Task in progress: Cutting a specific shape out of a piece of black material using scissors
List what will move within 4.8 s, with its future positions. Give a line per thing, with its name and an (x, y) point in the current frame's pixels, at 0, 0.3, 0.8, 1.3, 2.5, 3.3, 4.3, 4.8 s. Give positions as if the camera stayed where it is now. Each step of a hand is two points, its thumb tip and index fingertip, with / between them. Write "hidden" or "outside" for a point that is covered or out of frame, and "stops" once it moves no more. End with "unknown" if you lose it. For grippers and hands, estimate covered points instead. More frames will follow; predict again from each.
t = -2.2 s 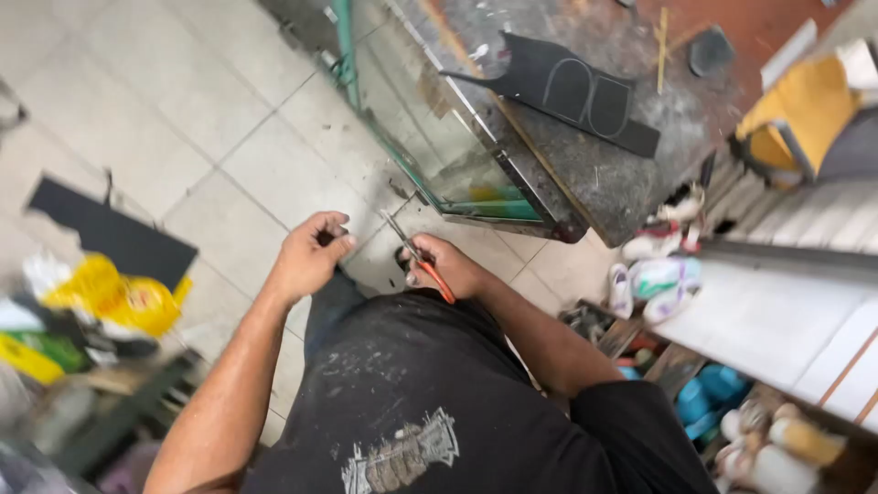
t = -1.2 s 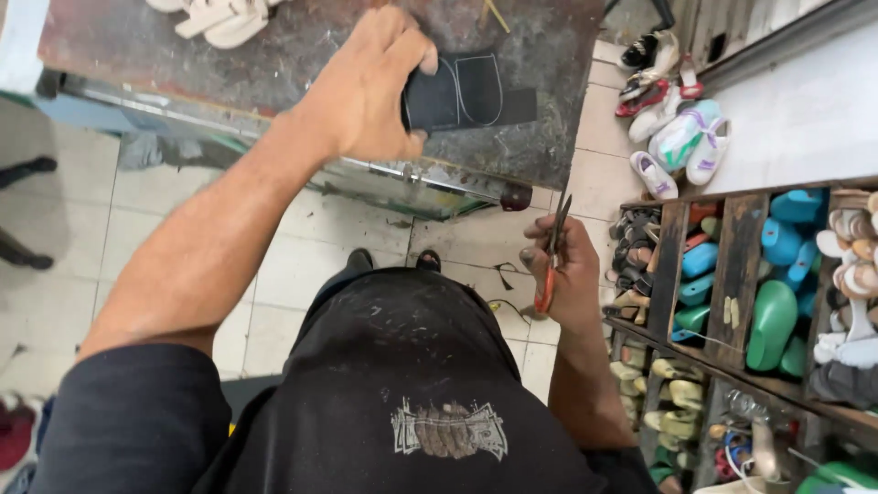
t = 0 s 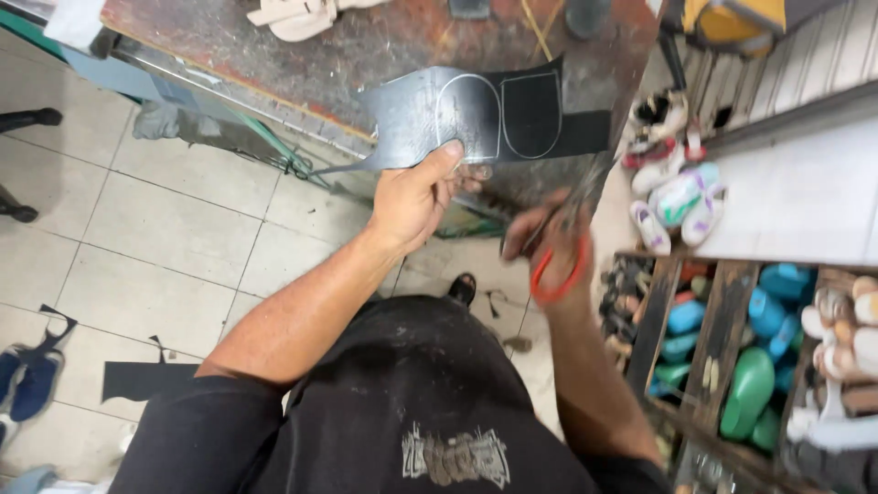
orange-handled scissors: (567, 236) (559, 238) (516, 207) (513, 197) (532, 194) (521, 193) stops
black sheet with traced heel outline: (464, 118) (495, 115) (451, 121) (438, 125) (452, 130) (450, 137) (452, 154) (458, 165)
left hand: (464, 138)/(458, 160) (495, 150)/(497, 156) (475, 162)/(469, 162) (462, 150)/(470, 165) (484, 165)/(476, 171) (479, 170)/(467, 173) (471, 203)/(477, 219) (474, 218)/(482, 243)
right hand: (584, 206)/(540, 205) (545, 249)/(529, 232) (498, 207)/(485, 199) (490, 198)/(483, 202) (504, 198)/(501, 199) (489, 202)/(493, 203) (489, 202)/(496, 214) (490, 198)/(499, 221)

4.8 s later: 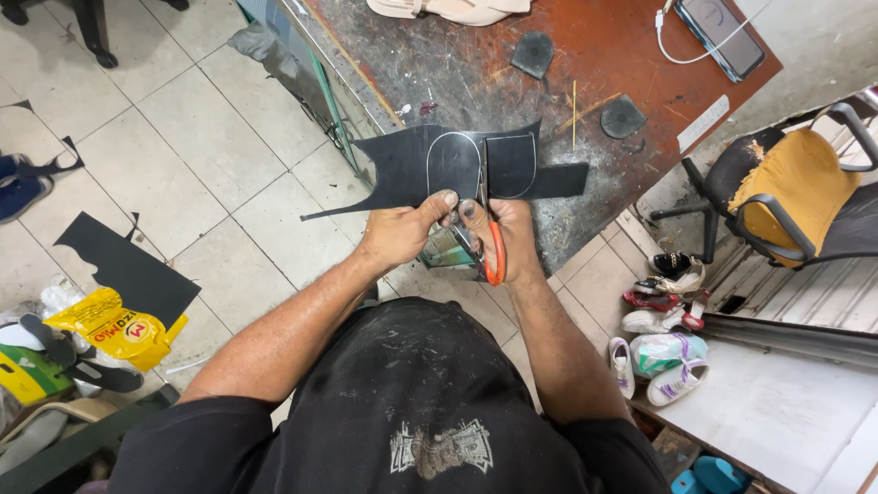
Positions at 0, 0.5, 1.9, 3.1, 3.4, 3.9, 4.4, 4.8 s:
orange-handled scissors: (488, 217) (476, 221) (477, 235) (494, 229) stops
black sheet with traced heel outline: (450, 165) (446, 170) (437, 146) (450, 172) (449, 175) (443, 179) (436, 179) (429, 179)
left hand: (439, 213)/(435, 239) (441, 196)/(437, 203) (442, 165)/(424, 209) (457, 196)/(450, 190) (451, 202)/(448, 194) (444, 208)/(441, 197) (424, 214)/(425, 206) (439, 199)/(442, 188)
right hand: (460, 201)/(458, 227) (455, 210)/(444, 231) (458, 229)/(447, 238) (465, 218)/(469, 225) (468, 212)/(471, 224) (468, 215)/(467, 229) (465, 214)/(467, 223) (461, 221)/(464, 223)

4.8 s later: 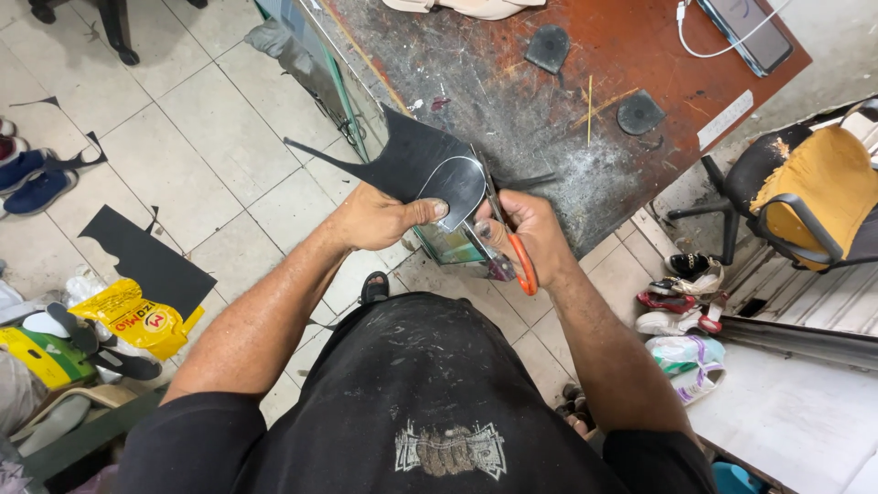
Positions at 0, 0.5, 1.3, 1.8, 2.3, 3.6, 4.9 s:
orange-handled scissors: (503, 224) (503, 221) (498, 222) (493, 220) (491, 221) (487, 212) (484, 211)
black sheet with traced heel outline: (439, 176) (435, 172) (427, 169) (422, 168) (421, 165) (446, 122) (441, 134)
left hand: (449, 196)/(452, 185) (442, 200)/(450, 184) (434, 203)/(445, 178) (417, 209)/(429, 185) (417, 213)/(428, 188) (447, 148)/(440, 161) (440, 168)/(430, 178)
right hand: (471, 218)/(474, 220) (473, 217)/(475, 220) (468, 221)/(473, 222) (463, 225)/(467, 222) (461, 227)/(465, 224) (454, 192)/(455, 196) (449, 215)/(459, 216)

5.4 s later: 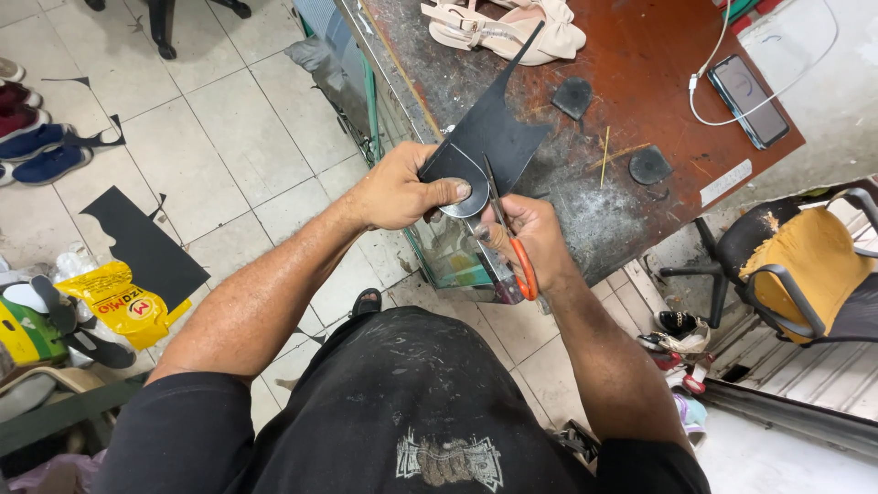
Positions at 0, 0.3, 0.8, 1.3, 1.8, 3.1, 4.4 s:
orange-handled scissors: (503, 229) (506, 221) (505, 219) (508, 220) (506, 222) (503, 219) (498, 202)
left hand: (473, 183)/(461, 189) (469, 188)/(458, 194) (465, 191)/(456, 191) (464, 194)/(457, 193) (475, 173)/(468, 170) (476, 160)/(464, 138) (467, 147)/(462, 137)
right hand: (476, 226)/(480, 228) (480, 220)/(483, 221) (477, 217)/(479, 223) (485, 226)/(492, 234) (479, 221)/(476, 228) (466, 211)/(472, 215) (463, 197)/(471, 197)

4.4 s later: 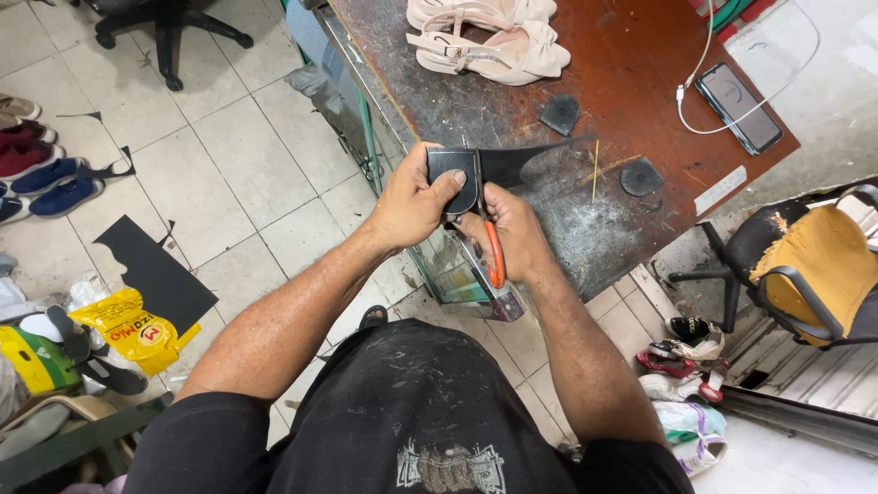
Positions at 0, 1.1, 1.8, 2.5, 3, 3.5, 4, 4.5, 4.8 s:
orange-handled scissors: (487, 222) (484, 215) (484, 215) (482, 202) (505, 148) (468, 229) (474, 225) (473, 220) (470, 220)
black sheet with traced heel outline: (465, 176) (460, 176) (460, 179) (457, 172) (429, 140) (423, 136) (428, 145) stops
left hand: (455, 170)/(450, 160) (455, 172)/(456, 144) (459, 180)/(459, 148) (458, 169)/(458, 138) (412, 150)/(403, 107) (428, 145)/(423, 106) (431, 151)/(426, 116) (428, 154)/(420, 117) (432, 159)/(426, 122)
right hand: (452, 219)/(461, 219) (459, 221)/(465, 219) (456, 214)/(465, 214) (448, 201)/(461, 202) (485, 137)/(484, 146) (441, 217)/(440, 214) (439, 215)/(441, 214) (439, 210)/(447, 216) (437, 214)/(447, 221)

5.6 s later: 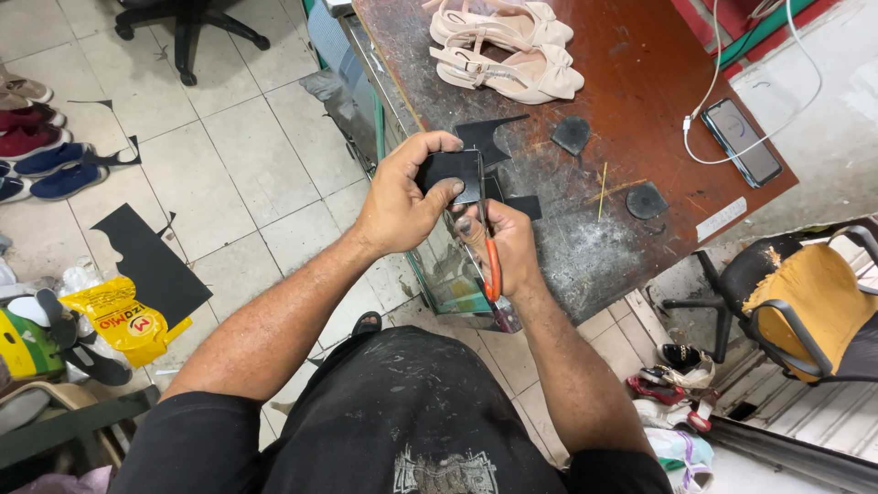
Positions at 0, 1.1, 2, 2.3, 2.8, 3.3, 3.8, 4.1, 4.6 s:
orange-handled scissors: (487, 233) (488, 236) (567, 336) (590, 393) (576, 409) (575, 420) (621, 380) (608, 354) (542, 273)
black sheet with traced heel outline: (450, 176) (458, 191) (397, 140) (437, 121) (454, 109) (454, 109) (454, 109) (454, 109) hidden
small black outlined piece with tab: (510, 200) (510, 200) (510, 200) (510, 200) (510, 200) (532, 212) (529, 242) (516, 246) (507, 248)
left hand: (456, 181)/(457, 146) (462, 196)/(465, 164) (401, 146)/(395, 122) (437, 123)/(426, 92) (479, 106)/(472, 87) (492, 228)/(515, 202) (505, 242)/(476, 209) (484, 241)/(469, 217) (461, 225)/(481, 197)
right hand: (452, 212)/(457, 224) (455, 223)/(458, 223) (527, 338)/(537, 327) (556, 385)/(571, 376) (559, 387)/(569, 393) (560, 414)/(572, 410) (600, 378)/(617, 361) (582, 355)/(600, 333) (525, 292)/(545, 268)

